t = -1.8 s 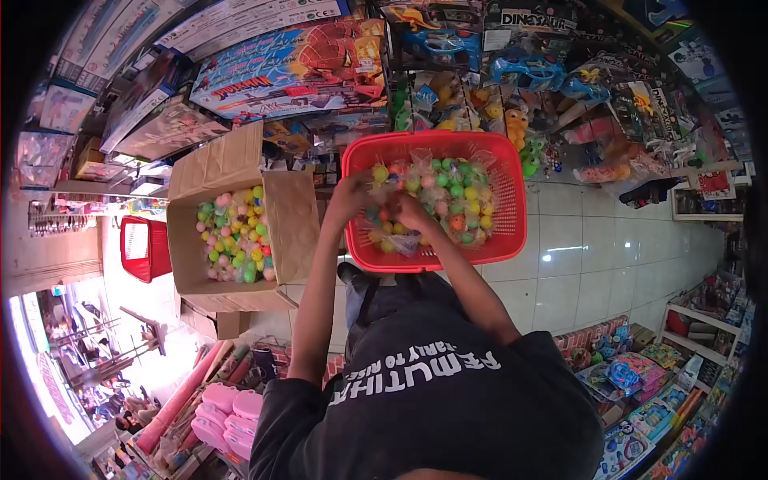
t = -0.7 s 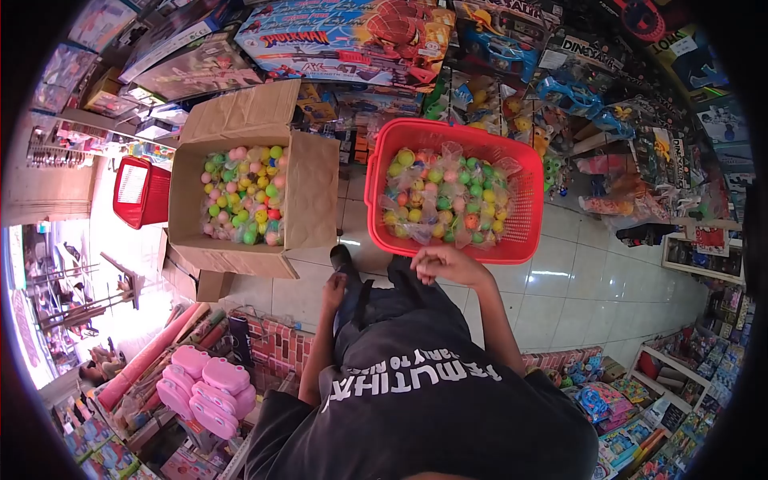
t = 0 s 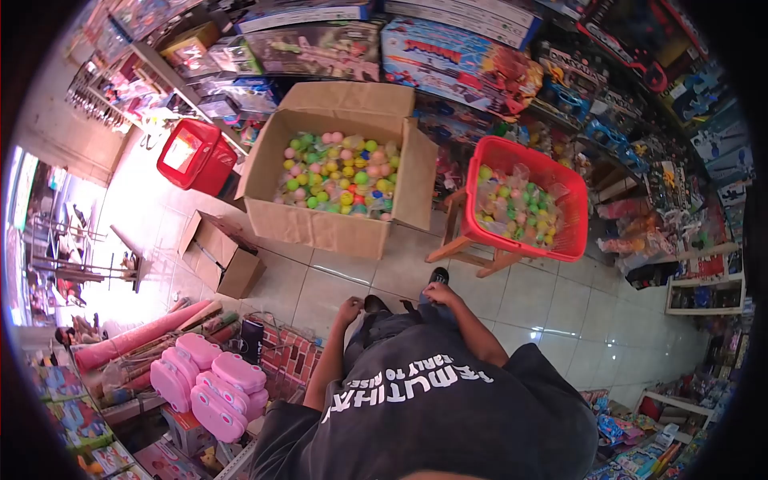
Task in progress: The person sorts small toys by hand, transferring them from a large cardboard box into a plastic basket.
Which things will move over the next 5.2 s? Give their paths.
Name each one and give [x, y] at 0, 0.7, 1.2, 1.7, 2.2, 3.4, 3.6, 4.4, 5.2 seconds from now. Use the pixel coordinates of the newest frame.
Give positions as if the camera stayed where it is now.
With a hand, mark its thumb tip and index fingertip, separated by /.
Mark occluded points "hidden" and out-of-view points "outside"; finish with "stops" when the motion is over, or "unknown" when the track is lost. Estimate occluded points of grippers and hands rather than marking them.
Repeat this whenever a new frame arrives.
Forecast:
bag of yellow balls: hidden hidden [312, 180] [312, 180] [311, 157] [294, 170] [306, 163] [436, 231] [488, 185]
bag of green balls: hidden hidden [333, 213] [333, 213] [333, 213] [315, 182] [324, 166] [454, 240] [515, 204]
left hand: [363, 301]/[363, 301] [294, 236]/[296, 231] [289, 181]/[291, 172] [300, 185]/[304, 177] [309, 164]/[311, 160] [290, 164]/[299, 165] [308, 158]/[314, 159] [449, 243]/[446, 227] [492, 178]/[494, 178]
right hand: [422, 293]/[424, 293] [322, 227]/[321, 228] [319, 191]/[323, 184] [316, 188]/[316, 176] [316, 169]/[318, 163] [324, 186]/[324, 181] [331, 176]/[335, 172] [455, 252]/[465, 249] [519, 212]/[523, 205]

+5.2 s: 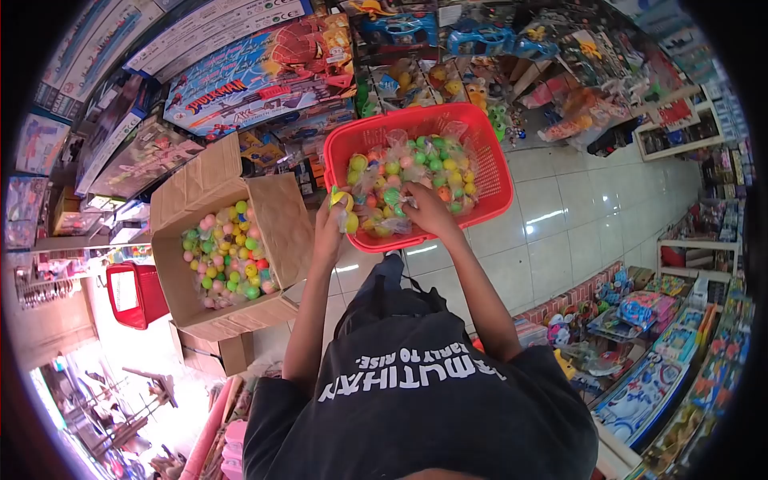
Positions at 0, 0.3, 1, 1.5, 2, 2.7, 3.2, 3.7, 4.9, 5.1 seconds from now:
bag of yellow balls: [344, 209] [343, 190] [366, 170] [374, 184] [373, 183] [371, 187] [372, 185] [370, 190] stops
bag of green balls: [394, 200] [385, 218] [383, 223] [385, 219] [384, 216] [383, 217] [386, 220] [390, 218] hidden hidden
left hand: [344, 201]/[351, 191] [339, 179]/[345, 175] [380, 180]/[364, 164] [380, 196]/[372, 173] [368, 186]/[366, 178] [372, 202]/[375, 187] [374, 201]/[370, 189] [378, 228]/[383, 222] [395, 283]/[396, 279] [395, 300]/[395, 296]
right hand: [403, 206]/[406, 194] [388, 220]/[385, 209] [393, 225]/[386, 211] [388, 222]/[387, 206] [388, 222]/[386, 205] [393, 224]/[388, 209] [395, 225]/[381, 216] [400, 211]/[391, 208] [458, 255]/[451, 258] [447, 275]/[445, 278]

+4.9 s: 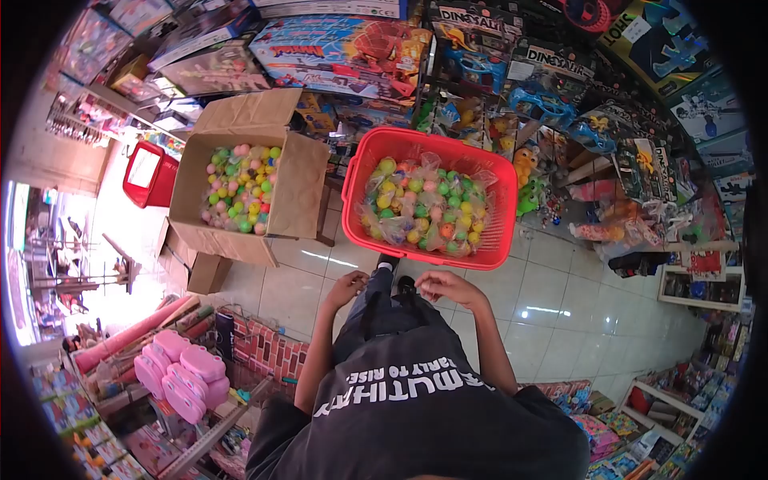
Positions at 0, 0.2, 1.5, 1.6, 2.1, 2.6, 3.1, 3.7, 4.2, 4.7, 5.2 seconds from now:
bag of pink balls: hidden hidden hidden hidden [271, 177] [275, 179] [245, 175] [241, 179] [241, 179] [234, 182] [226, 185]
left hand: [364, 282]/[367, 280] [359, 300]/[361, 296] [214, 272]/[217, 267] [199, 250]/[201, 243] [230, 186]/[234, 181] [244, 190]/[249, 186] [235, 186]/[237, 163] [239, 181]/[245, 183] [240, 180]/[246, 187] [231, 184]/[240, 186] [227, 197]/[241, 192]
right hand: [426, 283]/[419, 283] [412, 300]/[410, 303] [217, 262]/[219, 263] [218, 232]/[220, 232] [271, 182]/[274, 170] [274, 185]/[278, 171] [246, 176]/[251, 170] [279, 207]/[287, 199] [276, 212]/[282, 204] [230, 201]/[240, 196] [234, 208]/[240, 207]

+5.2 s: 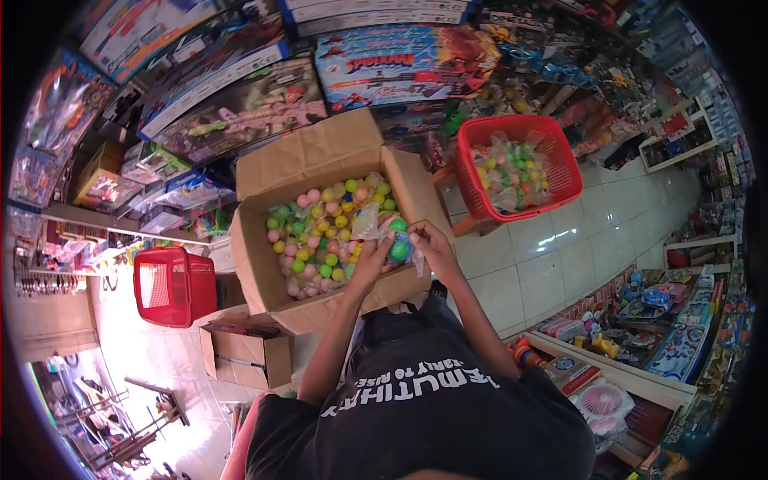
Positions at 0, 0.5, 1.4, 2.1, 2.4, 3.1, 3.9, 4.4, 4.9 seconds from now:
bag of pink balls: [371, 224] [482, 220] [487, 150] [476, 139] [491, 141] [501, 171] [496, 203] stops
bag of green and blue balls: [400, 241] [509, 238] [512, 159] [478, 154] stops
left hand: [390, 233]/[391, 224] [503, 232]/[496, 217] [498, 152]/[488, 146] [487, 141]/[477, 137] [501, 144]/[487, 139] [506, 211]/[505, 207] [497, 200]/[498, 197] [497, 203]/[496, 203] [492, 209]/[495, 205]
right hand: [410, 239]/[412, 236] [518, 244]/[520, 236] [519, 159]/[520, 156] [483, 160]/[480, 148] [512, 151]/[506, 132] [508, 181]/[505, 163] [510, 209]/[502, 195] stops

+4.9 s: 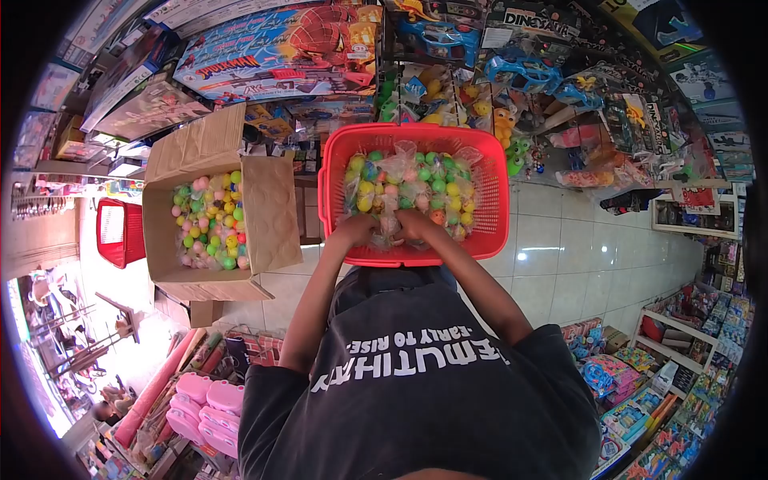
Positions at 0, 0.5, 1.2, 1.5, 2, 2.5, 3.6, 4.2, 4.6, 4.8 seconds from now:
left hand: [367, 235]/[377, 230] [374, 223]/[384, 211] [373, 233]/[382, 224] [372, 228]/[377, 212] [382, 300]/[385, 297] [350, 334]/[351, 330] [176, 296]/[174, 287] [196, 238]/[199, 234] [187, 237]/[190, 232] [186, 235]/[189, 230]
right hand: [393, 240]/[395, 221] [394, 239]/[393, 223] [400, 243]/[402, 223] [409, 243]/[409, 212] [435, 307]/[430, 305] [408, 292]/[411, 290] [195, 260]/[199, 257] [222, 242]/[219, 223] [220, 246]/[217, 221] [222, 247]/[222, 229]

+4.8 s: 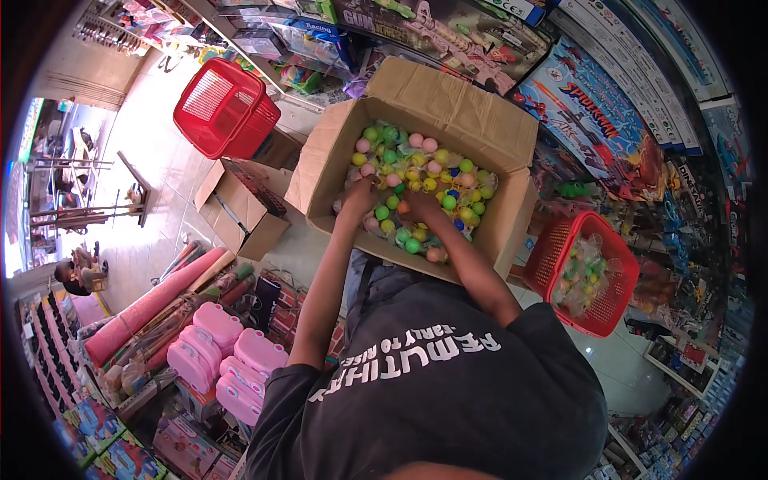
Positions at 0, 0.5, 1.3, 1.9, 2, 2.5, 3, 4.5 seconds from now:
bag of orange and blue balls: [404, 208] [419, 199] [410, 207] [418, 200] [420, 201] [468, 257] [528, 329] [587, 257]
bag of pink and green balls: hidden [439, 253] [438, 251] [441, 246] [443, 242] [488, 275] [549, 346] [570, 277]
left hand: [375, 185]/[376, 180] [410, 189]/[409, 189] [413, 213]/[404, 202] [416, 208]/[411, 194] [417, 207]/[421, 189] [474, 273]/[480, 245] [538, 333]/[538, 319] [593, 255]/[590, 245]
right hand: [402, 220]/[407, 199] [423, 204]/[426, 193] [439, 259]/[447, 250] [449, 244]/[450, 239] [455, 242]/[455, 240] [495, 279]/[494, 276] [539, 348]/[550, 342] [568, 277]/[571, 263]

